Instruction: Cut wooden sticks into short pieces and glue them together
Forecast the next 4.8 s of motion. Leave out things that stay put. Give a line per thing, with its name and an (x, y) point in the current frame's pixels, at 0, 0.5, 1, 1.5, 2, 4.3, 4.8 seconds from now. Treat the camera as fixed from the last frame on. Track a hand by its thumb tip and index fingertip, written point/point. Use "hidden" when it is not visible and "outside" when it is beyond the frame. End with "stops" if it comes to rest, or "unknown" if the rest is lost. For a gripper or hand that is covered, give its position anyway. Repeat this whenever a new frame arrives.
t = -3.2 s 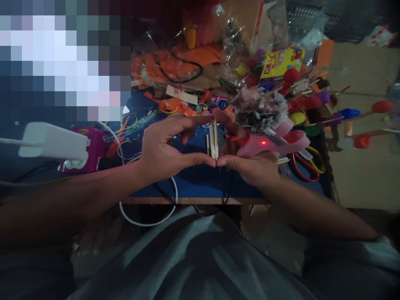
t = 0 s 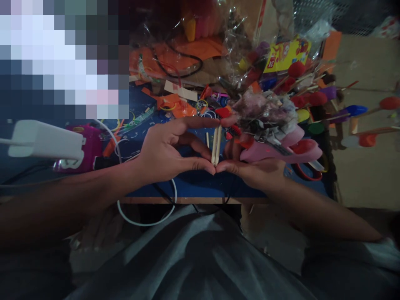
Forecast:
pink hot glue gun: hidden (271, 147) (275, 147) (280, 149) (281, 148) (270, 144) (268, 143)
short wooden stick: hidden (218, 145) (221, 143) (224, 139) (224, 141) (220, 141) (218, 140)
left hand: (224, 178)/(221, 127) (219, 181)/(219, 124) (217, 182)/(221, 121) (219, 179)/(222, 120) (218, 176)/(219, 120) (218, 173)/(222, 121) (220, 174)/(219, 119)

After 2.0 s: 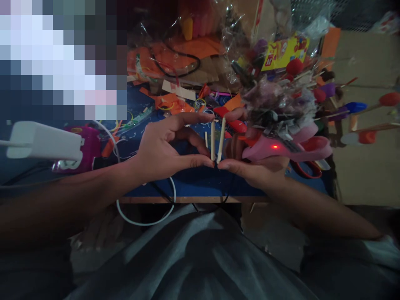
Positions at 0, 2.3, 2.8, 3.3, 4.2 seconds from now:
pink hot glue gun: (278, 146) (267, 143) (266, 141) (280, 128) (293, 107)
short wooden stick: (212, 141) (214, 140) (212, 139) (213, 141) (209, 133)
short wooden stick: (221, 140) (217, 139) (216, 138) (226, 143) (231, 131)
left hand: (216, 174)/(217, 119) (216, 172)/(219, 120) (217, 173)/(217, 117) (215, 173)/(214, 117) (210, 173)/(209, 108)
right hand: (205, 165)/(236, 165) (206, 159)/(221, 162) (208, 157)/(228, 162) (228, 132)/(239, 142) (247, 117)/(258, 110)

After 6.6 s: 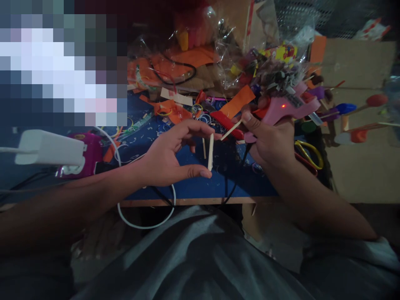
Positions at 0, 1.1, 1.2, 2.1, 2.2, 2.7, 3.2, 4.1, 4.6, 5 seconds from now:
pink hot glue gun: (286, 104) (285, 102) (286, 102) (290, 104) (289, 104) (278, 109) (284, 102) (256, 126) (260, 123) (256, 126)
short wooden stick: (211, 152) (211, 156) (211, 155) (210, 155) (211, 156) (213, 169) (213, 166) (214, 165) (214, 157) (213, 158)
short wooden stick: (232, 129) (232, 126) (232, 126) (232, 123) (233, 123) (226, 133) (231, 125) hidden hidden (207, 142)
left hand: (209, 187)/(213, 137) (210, 188)/(213, 139) (211, 188)/(214, 138) (208, 187)/(212, 139) (208, 191)/(213, 141) (208, 203)/(219, 153) (205, 204)/(219, 151) (210, 197)/(218, 148) (213, 187)/(218, 141) (214, 186)/(220, 140)
right hand: (239, 113)/(260, 108) (239, 111)/(261, 106) (239, 110)/(262, 106) (243, 109)/(264, 106) (243, 109)/(265, 106) (234, 119)/(256, 108) (241, 111)/(259, 107) (221, 138)/(225, 133) (223, 134)/(230, 130) (218, 135)/(222, 138)

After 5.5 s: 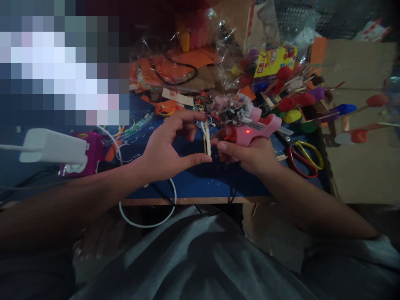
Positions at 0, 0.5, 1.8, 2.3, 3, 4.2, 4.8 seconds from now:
pink hot glue gun: (249, 130) (241, 136) (246, 129) (253, 138) (245, 144) (248, 142) (246, 145)
left hand: (214, 165)/(205, 119) (215, 160)/(200, 125) (212, 155)/(199, 121) (215, 158)/(202, 123) (214, 159)/(198, 127) (215, 158)/(200, 125) (216, 158)/(198, 129)
right hand: (213, 144)/(218, 140) (200, 158)/(212, 151) (216, 132)/(215, 140) (208, 157)/(221, 147) (201, 164)/(214, 153) (202, 158)/(216, 148) (201, 165)/(216, 157)

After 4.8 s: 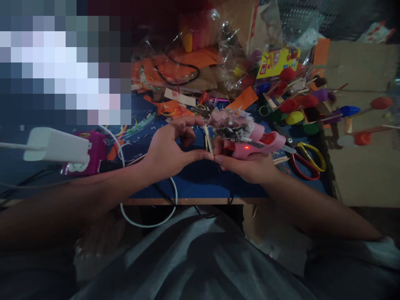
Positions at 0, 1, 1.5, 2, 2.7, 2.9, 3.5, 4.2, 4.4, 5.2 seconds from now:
pink hot glue gun: (249, 146) (244, 137) (255, 130) (261, 125) (269, 116) (272, 114) (279, 109) (257, 128) (249, 139) (269, 125)
short wooden stick: (209, 140) (210, 140) (213, 145) (214, 149) (216, 154) (215, 154) (216, 154) (207, 133) (208, 134) (202, 123)
left hand: (218, 158)/(200, 129) (220, 162)/(206, 126) (219, 167)/(209, 131) (217, 171)/(213, 133) (220, 178)/(217, 137) (220, 178)/(218, 137) (219, 181)/(219, 137) (217, 160)/(208, 114) (218, 159)/(207, 116) (213, 152)/(201, 107)
right hand: (203, 165)/(218, 158) (204, 154)/(216, 145) (215, 139)/(229, 135) (221, 131)/(234, 128) (230, 117)/(239, 121) (231, 115)/(241, 119) (240, 109)/(251, 112) (218, 148)/(225, 134) (209, 163)/(214, 149) (237, 124)/(240, 131)

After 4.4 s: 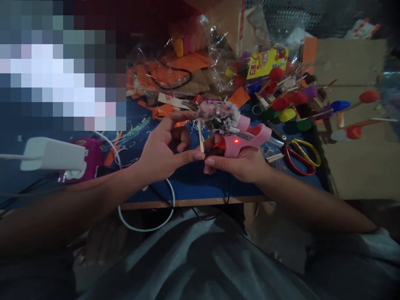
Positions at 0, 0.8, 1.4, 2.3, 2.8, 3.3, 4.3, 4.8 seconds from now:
pink hot glue gun: (239, 139) (257, 125) (255, 130) (248, 130) (245, 130) (245, 133) (243, 130) (241, 131)
short wooden stick: (201, 136) (194, 126) (195, 132) (213, 173) (211, 168) (211, 166) (213, 175) (213, 174)
left hand: (210, 160)/(199, 119) (206, 154)/(192, 110) (198, 163)/(195, 114) (200, 208)/(221, 154) (199, 206)/(220, 149) (200, 201)/(221, 148) (198, 211)/(224, 158) (200, 211)/(225, 159)
right hand: (200, 164)/(207, 151) (225, 125)/(232, 132) (229, 134)/(230, 140) (227, 133)/(224, 136) (220, 136)/(220, 139) (212, 146)/(220, 143) (225, 138)/(220, 137) (219, 141)/(216, 136)

